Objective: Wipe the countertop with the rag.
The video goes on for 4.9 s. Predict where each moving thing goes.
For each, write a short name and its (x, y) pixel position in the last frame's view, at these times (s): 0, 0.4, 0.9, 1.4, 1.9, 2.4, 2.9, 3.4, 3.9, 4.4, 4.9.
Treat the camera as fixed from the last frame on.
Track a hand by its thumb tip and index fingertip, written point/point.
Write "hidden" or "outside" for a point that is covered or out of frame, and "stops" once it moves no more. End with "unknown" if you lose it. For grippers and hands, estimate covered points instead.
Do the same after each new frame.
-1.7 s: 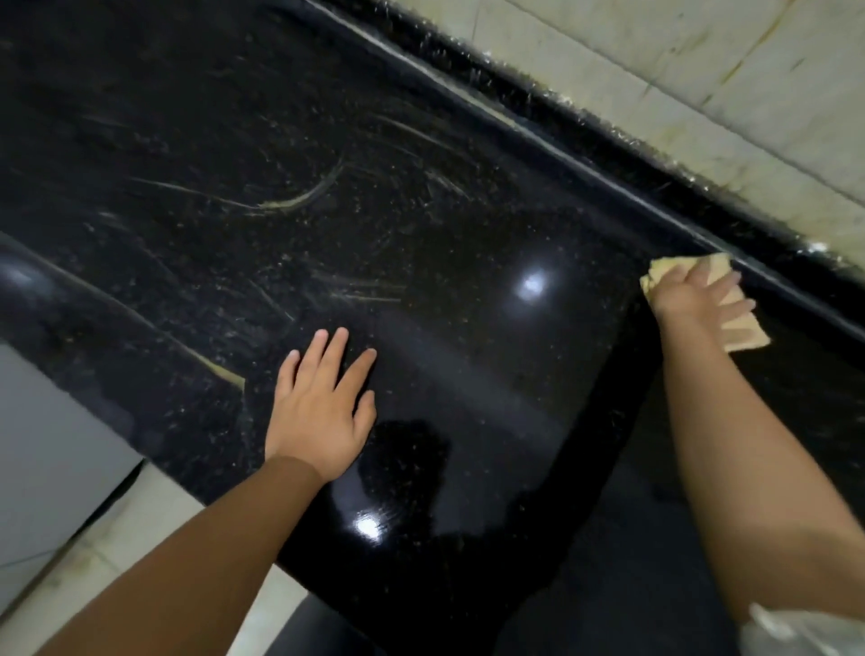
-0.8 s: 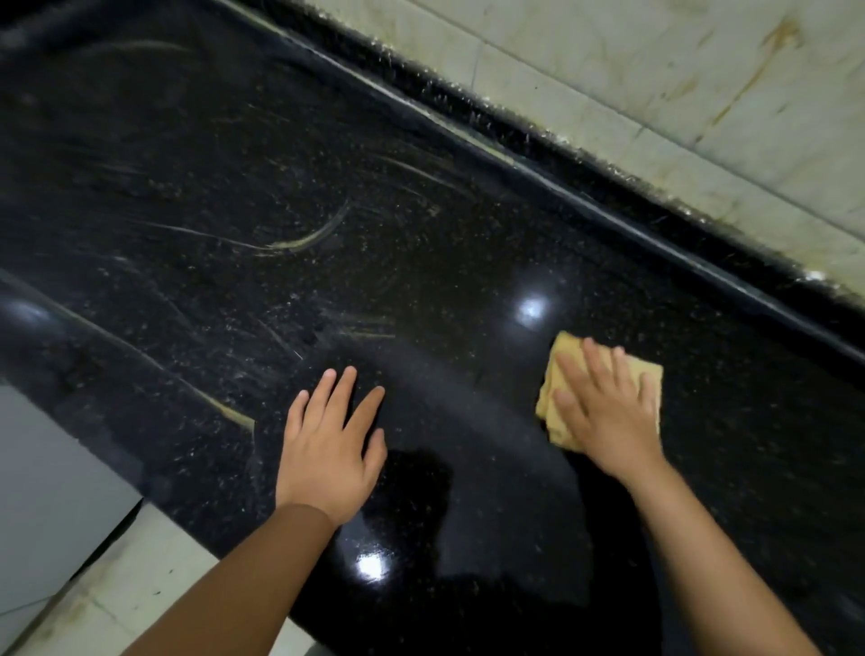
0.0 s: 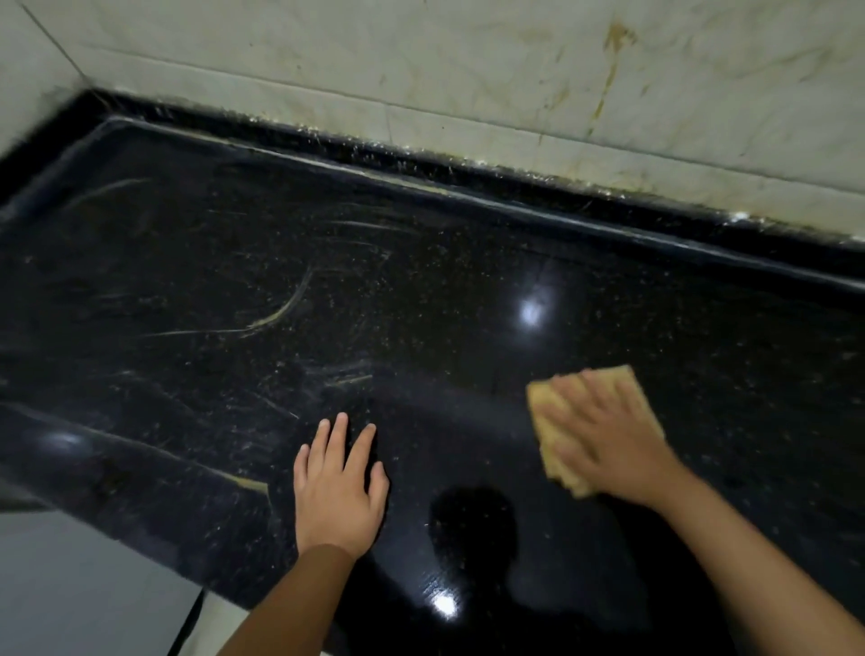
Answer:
yellow folded rag: (593, 426) (505, 417) (687, 497) (516, 479) (497, 528) (229, 546) (247, 553) (304, 477) (267, 564) (271, 571) (255, 564)
left hand: (373, 463)/(366, 442) (375, 462)/(362, 436) (374, 466)/(361, 431) (383, 466)/(365, 421) (359, 482)/(351, 461) (97, 616)/(99, 570) (115, 527)/(102, 465) (121, 518)/(143, 500) (44, 586)/(128, 460) (126, 512)/(150, 496) (63, 493)/(113, 502)
right hand: (545, 421)/(541, 402) (462, 415)/(460, 372) (634, 472)/(636, 430) (465, 489)/(467, 454) (447, 517)/(455, 486) (161, 557)/(185, 506) (169, 564)/(237, 509) (259, 459)/(288, 416) (221, 554)/(239, 501) (182, 588)/(305, 477) (214, 558)/(234, 515)

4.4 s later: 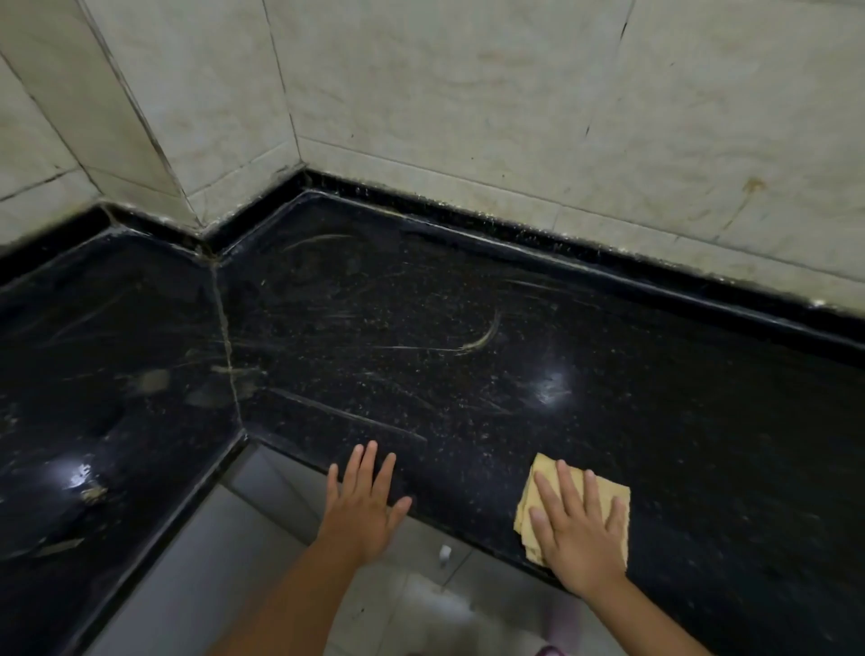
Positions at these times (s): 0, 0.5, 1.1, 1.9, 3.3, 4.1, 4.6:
yellow folded rag: (573, 514) (522, 526) (430, 407) (424, 420) (583, 434) (494, 378) (552, 312)
left hand: (411, 477)/(386, 480) (365, 456)/(359, 481) (362, 451)/(352, 440) (361, 452)/(359, 451) (445, 418)/(446, 428) (448, 422)/(437, 408) (448, 420)/(435, 408)
right hand: (542, 507)/(554, 458) (493, 516)/(482, 492) (396, 407)/(403, 380) (394, 397)/(397, 412) (544, 431)/(536, 403) (468, 390)/(457, 380) (522, 310)/(529, 294)

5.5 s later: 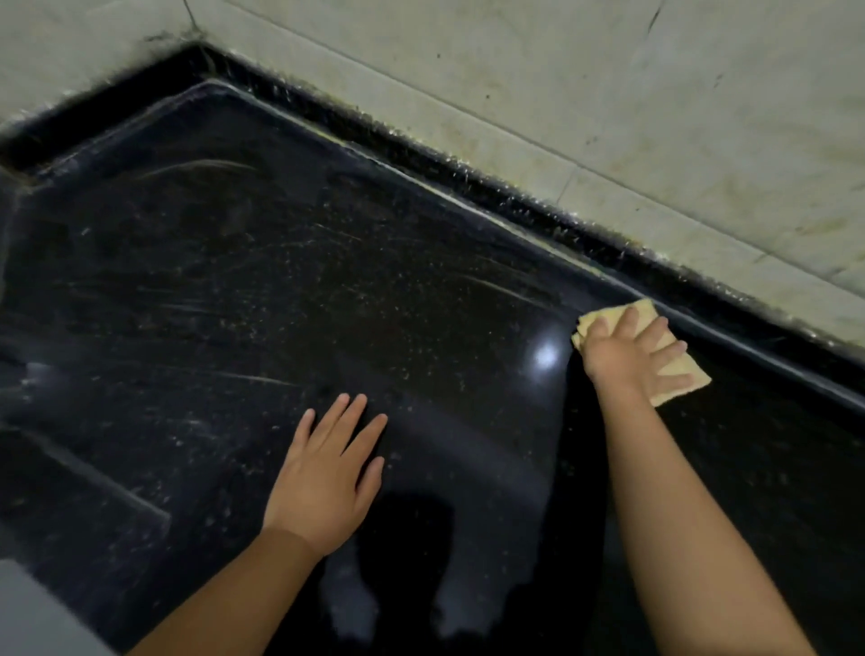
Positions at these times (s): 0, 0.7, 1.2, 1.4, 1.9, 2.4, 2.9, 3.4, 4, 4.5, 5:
yellow folded rag: (641, 353) (467, 339) (594, 322) (489, 324) (689, 486) (537, 490) (572, 655) (415, 561) (151, 557) (350, 431) (161, 612)
left hand: (380, 437)/(371, 426) (387, 437)/(374, 420) (381, 450)/(375, 427) (377, 454)/(376, 427) (385, 456)/(375, 416) (383, 445)/(384, 398) (381, 443)/(383, 393) (153, 560)/(195, 523) outside/(14, 508) outside/(39, 493) outside
right hand: (602, 323)/(631, 312) (425, 340)/(423, 302) (553, 310)/(570, 283) (446, 319)/(450, 284) (637, 467)/(637, 419) (497, 470)/(495, 447) (515, 638)/(512, 583) (346, 540)/(396, 476) (73, 553)/(138, 510) (301, 403)/(352, 374) (101, 616)/(140, 538)

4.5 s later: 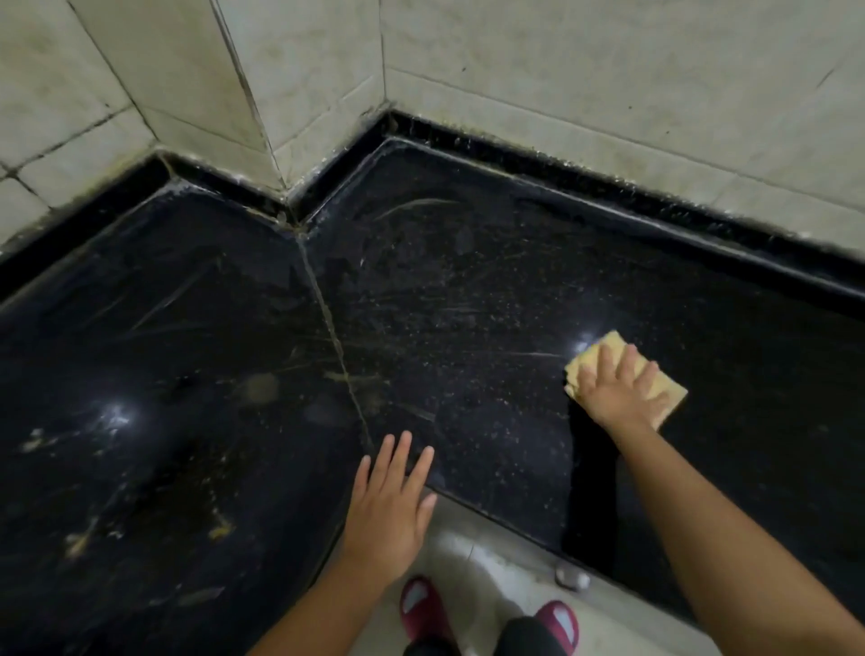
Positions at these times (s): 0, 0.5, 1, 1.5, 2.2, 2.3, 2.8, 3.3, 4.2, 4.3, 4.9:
yellow folded rag: (624, 383) (557, 509) (466, 397) (517, 476) (358, 412) (395, 425) (396, 381) (616, 436) (611, 326) (594, 285) (500, 335)
left hand: (423, 472)/(416, 448) (397, 487)/(397, 470) (366, 498)/(365, 484) (362, 488)/(354, 489) (371, 493)/(355, 488) (367, 492)/(357, 487) (376, 493)/(355, 482) (360, 451)/(362, 470) (410, 358)/(391, 368) (410, 367)/(391, 364) (408, 374)/(391, 359)
right hand: (585, 366)/(605, 344) (515, 516)/(504, 469) (424, 405)/(425, 368) (478, 482)/(470, 441) (317, 435)/(310, 402) (374, 454)/(356, 407) (359, 393)/(352, 362) (583, 435)/(595, 392) (578, 326)/(579, 300) (563, 285)/(568, 263) (477, 347)/(454, 326)

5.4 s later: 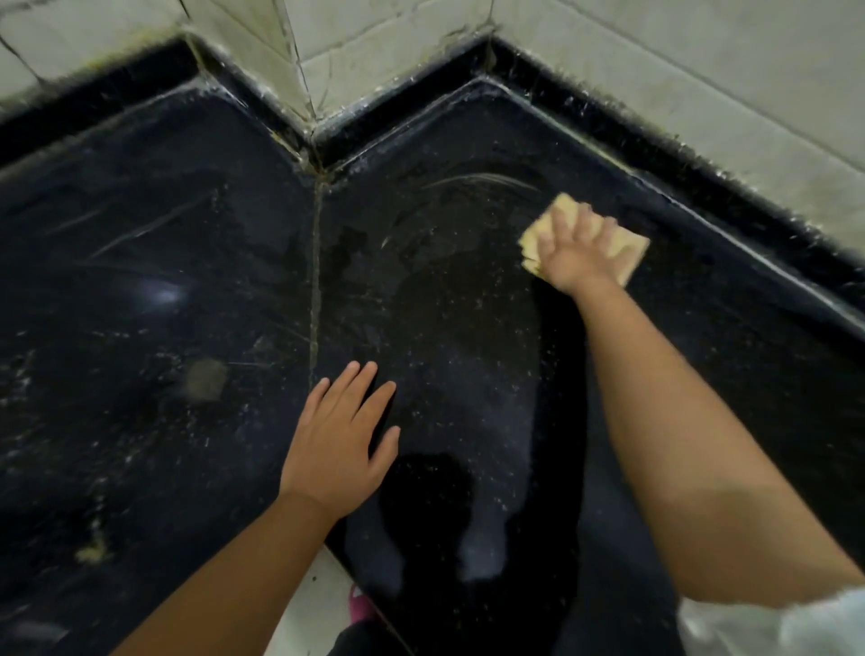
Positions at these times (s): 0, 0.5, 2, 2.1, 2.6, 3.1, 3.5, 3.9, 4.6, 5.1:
yellow folded rag: (582, 243) (696, 429) (701, 323) (689, 278) (640, 393) (646, 420) (621, 321) (572, 207) (543, 225) (495, 120)
left hand: (393, 421)/(382, 387) (400, 413)/(381, 400) (528, 375)/(515, 347) (528, 375)/(515, 347) (528, 376)/(511, 350) (526, 383)/(508, 360) (507, 344)/(511, 323) (387, 194)/(383, 173) (356, 172)/(329, 121) (353, 176)/(328, 118)
right hand: (541, 235)/(556, 207) (642, 418)/(654, 373) (661, 311)/(666, 278) (648, 264)/(659, 237) (601, 381)/(586, 353) (608, 402)/(601, 386) (580, 305)/(587, 274) (532, 195)/(548, 173) (508, 211)/(525, 195) (457, 108)/(476, 91)

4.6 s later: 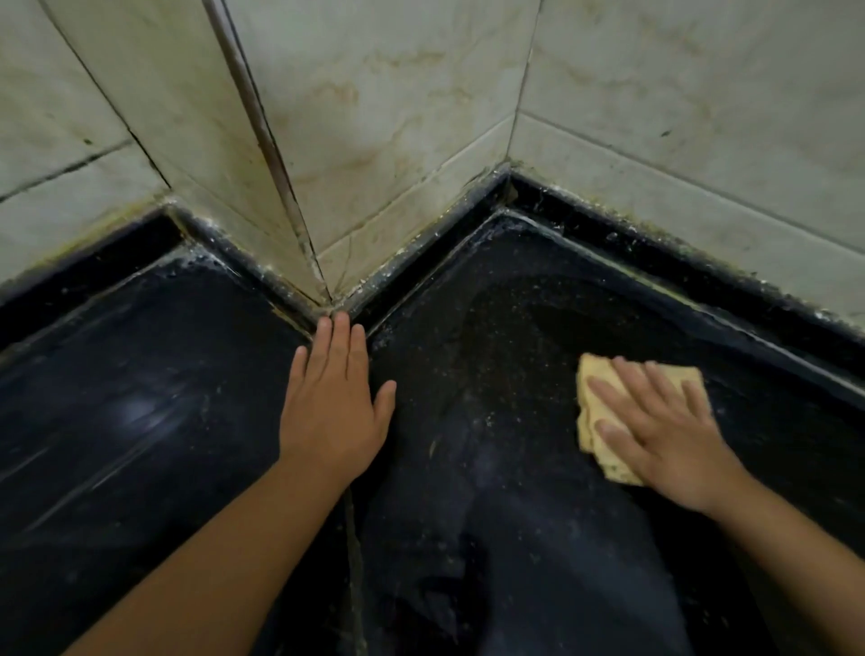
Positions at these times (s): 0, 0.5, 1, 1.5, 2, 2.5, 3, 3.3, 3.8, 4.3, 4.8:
yellow folded rag: (643, 417) (527, 257) (457, 515) (540, 326) (452, 509) (483, 454) outside outside outside (264, 639) outside
left hand: (389, 365)/(349, 303) (386, 371)/(348, 302) (389, 374)/(351, 312) (376, 393)/(349, 308) (340, 403)/(352, 313) (335, 399)/(351, 307) outside outside outside outside unknown
right hand: (604, 413)/(596, 361) (484, 250)/(499, 227) (414, 542)/(409, 493) (494, 322)/(506, 287) (407, 535)/(401, 498) (424, 454)/(432, 395) outside outside outside outside/(191, 601) outside

